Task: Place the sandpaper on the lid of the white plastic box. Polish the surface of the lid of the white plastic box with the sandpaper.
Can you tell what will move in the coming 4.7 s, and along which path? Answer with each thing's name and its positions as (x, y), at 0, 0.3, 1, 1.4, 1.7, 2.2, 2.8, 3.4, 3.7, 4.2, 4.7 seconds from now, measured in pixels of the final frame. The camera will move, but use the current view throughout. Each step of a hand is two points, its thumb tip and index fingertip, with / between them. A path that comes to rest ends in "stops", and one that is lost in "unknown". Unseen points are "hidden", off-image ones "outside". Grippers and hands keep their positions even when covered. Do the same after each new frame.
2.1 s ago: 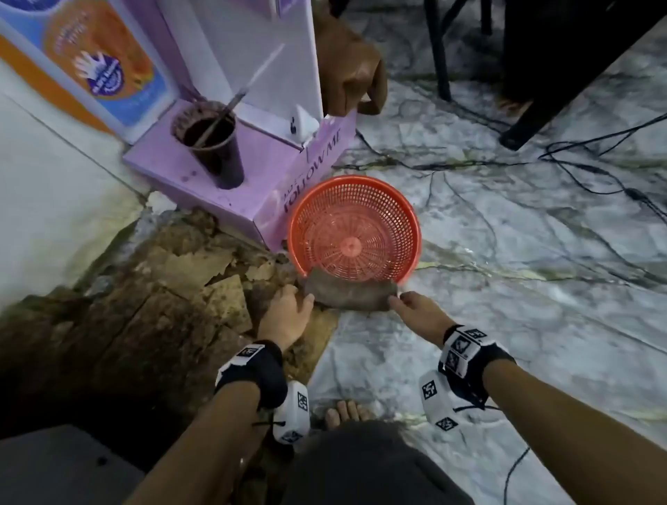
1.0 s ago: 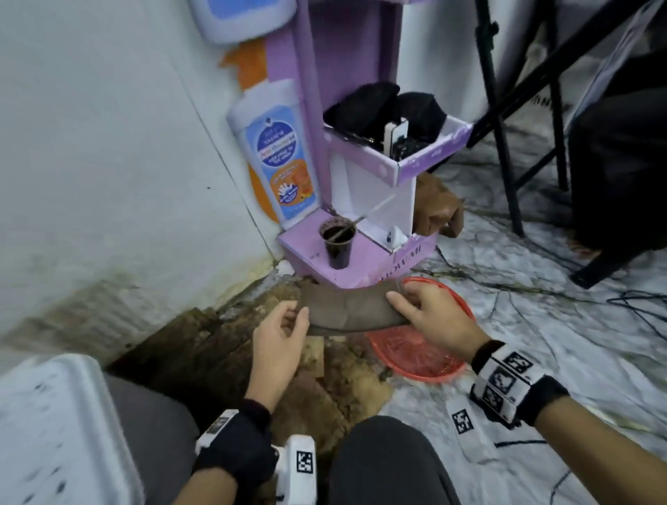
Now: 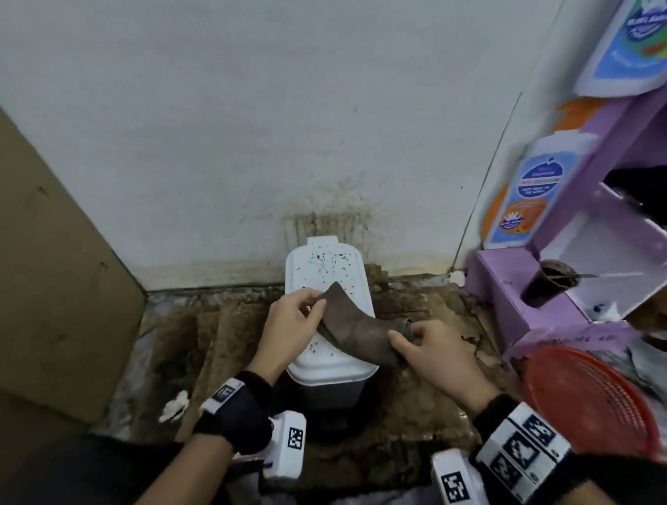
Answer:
dark brown folded sandpaper: (360, 330) (355, 327) (347, 325) (345, 317) (353, 336) (351, 318) (352, 316) (357, 332) (354, 321) (350, 315) (354, 333)
left hand: (323, 302)/(328, 306) (337, 282)/(341, 279) (330, 364)/(276, 307) (336, 374)/(288, 310) (339, 374)/(292, 308) (337, 373)/(293, 308) stops
right hand: (391, 329)/(401, 354) (363, 364)/(371, 395) (333, 330)/(336, 300) (334, 315)/(336, 285) (343, 341)/(346, 308) (339, 313)/(343, 284) (341, 309)/(345, 280) (346, 329)/(349, 299) (343, 316)/(347, 287) (338, 310)/(342, 281) (342, 330)/(345, 298)

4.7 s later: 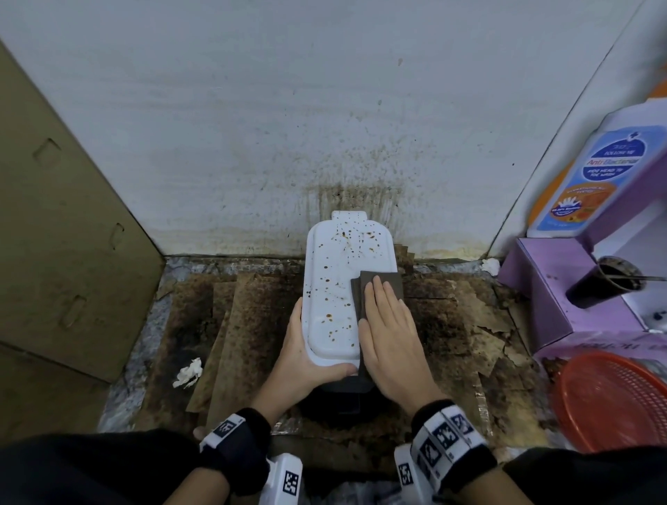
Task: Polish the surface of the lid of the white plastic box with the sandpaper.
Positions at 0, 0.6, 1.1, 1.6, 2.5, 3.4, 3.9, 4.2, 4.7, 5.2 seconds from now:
dark brown folded sandpaper: (379, 326) (383, 324) (379, 308) (382, 327) (380, 326) (382, 326) (382, 294) (384, 330) (383, 285) (384, 324)
right hand: (367, 321)/(372, 285) (370, 320)/(378, 286) (366, 298)/(376, 265) (370, 323)/(376, 287) (369, 322)/(374, 285) (370, 322)/(378, 287) (365, 289)/(374, 257) (371, 327)/(378, 288) (365, 279)/(372, 250) (372, 318)/(378, 282)

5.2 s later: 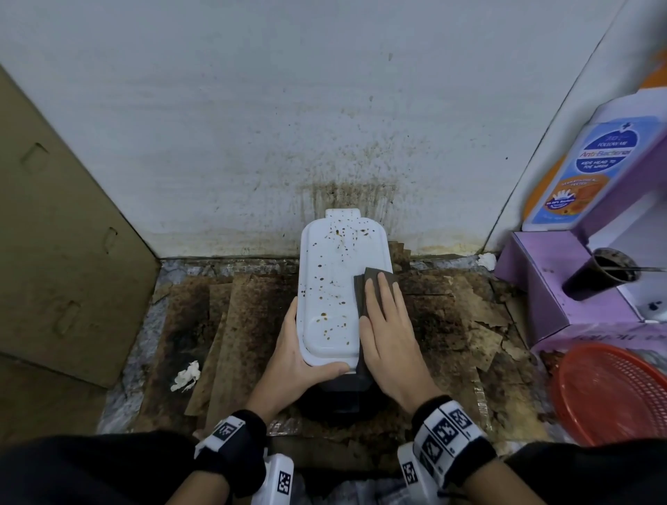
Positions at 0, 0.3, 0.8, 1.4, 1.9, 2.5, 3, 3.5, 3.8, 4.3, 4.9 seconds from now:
dark brown folded sandpaper: (379, 322) (376, 292) (375, 323) (368, 246) (377, 312) (372, 250) (378, 308) (374, 254) (380, 322) (374, 260) (386, 276)
right hand: (367, 316)/(373, 280) (362, 284)/(369, 251) (363, 319)/(369, 278) (351, 239)/(356, 212) (362, 308)/(367, 270) (358, 243)/(364, 216) (364, 300)/(369, 262) (360, 249)/(364, 222) (368, 315)/(373, 275) (358, 252)/(364, 224) (367, 266)/(379, 235)

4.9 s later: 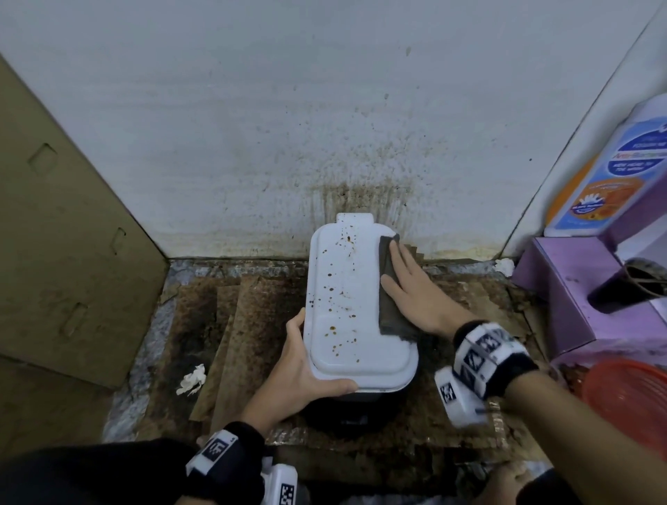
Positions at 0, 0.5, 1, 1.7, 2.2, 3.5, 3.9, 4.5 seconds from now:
dark brown folded sandpaper: (399, 286) (390, 321) (391, 293) (388, 285) (389, 290) (388, 285) (389, 331) (386, 314)
right hand: (380, 276)/(392, 242) (373, 316)/(383, 274) (371, 287)/(381, 251) (366, 279)/(377, 244) (369, 287)/(377, 250) (368, 280)/(378, 246) (371, 330)/(384, 287) (368, 309)/(376, 271)

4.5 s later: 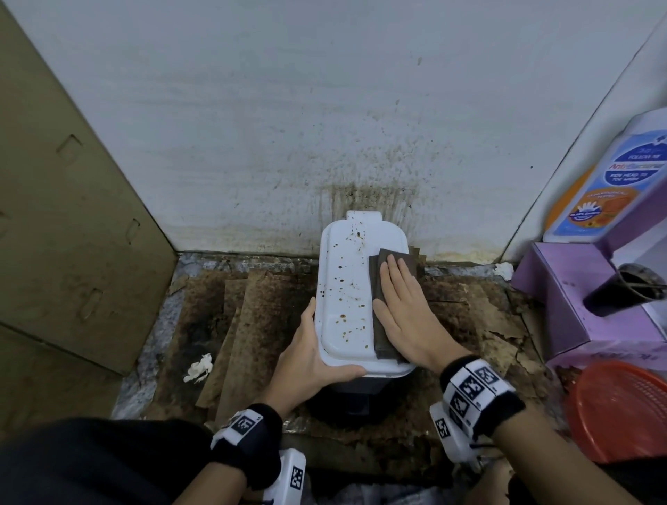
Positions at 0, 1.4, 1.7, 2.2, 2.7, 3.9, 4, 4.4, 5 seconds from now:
dark brown folded sandpaper: (393, 305) (351, 307) (349, 306) (343, 315) (337, 289) (337, 306) (336, 300) (337, 321) (336, 289)
left hand: (366, 372)/(318, 291) (342, 316)/(323, 275) (378, 313)/(358, 278) (372, 327)/(343, 284) (347, 288)/(341, 258) (350, 294)/(339, 259) (349, 288)/(339, 254) (350, 314)/(337, 276) (355, 280)/(339, 247)
right hand: (376, 300)/(385, 265) (396, 286)/(399, 261) (397, 300)/(410, 269) stops

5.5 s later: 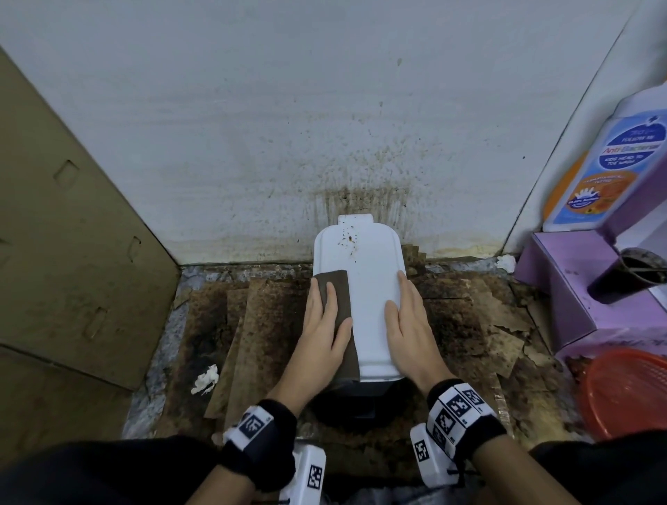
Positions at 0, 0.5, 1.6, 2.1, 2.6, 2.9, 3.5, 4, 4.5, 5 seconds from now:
dark brown folded sandpaper: (333, 326) (332, 306) (333, 304) (334, 317) (334, 326) (334, 307) (333, 250) (338, 288) (339, 242) (339, 287)
left hand: (349, 318)/(329, 280) (344, 290)/(330, 259) (345, 287)/(327, 258) (347, 306)/(329, 271) (349, 328)/(339, 290) (350, 300)/(345, 263) (346, 241)/(340, 214) (358, 283)/(353, 249) (357, 228)/(354, 207) (357, 288)/(356, 252)

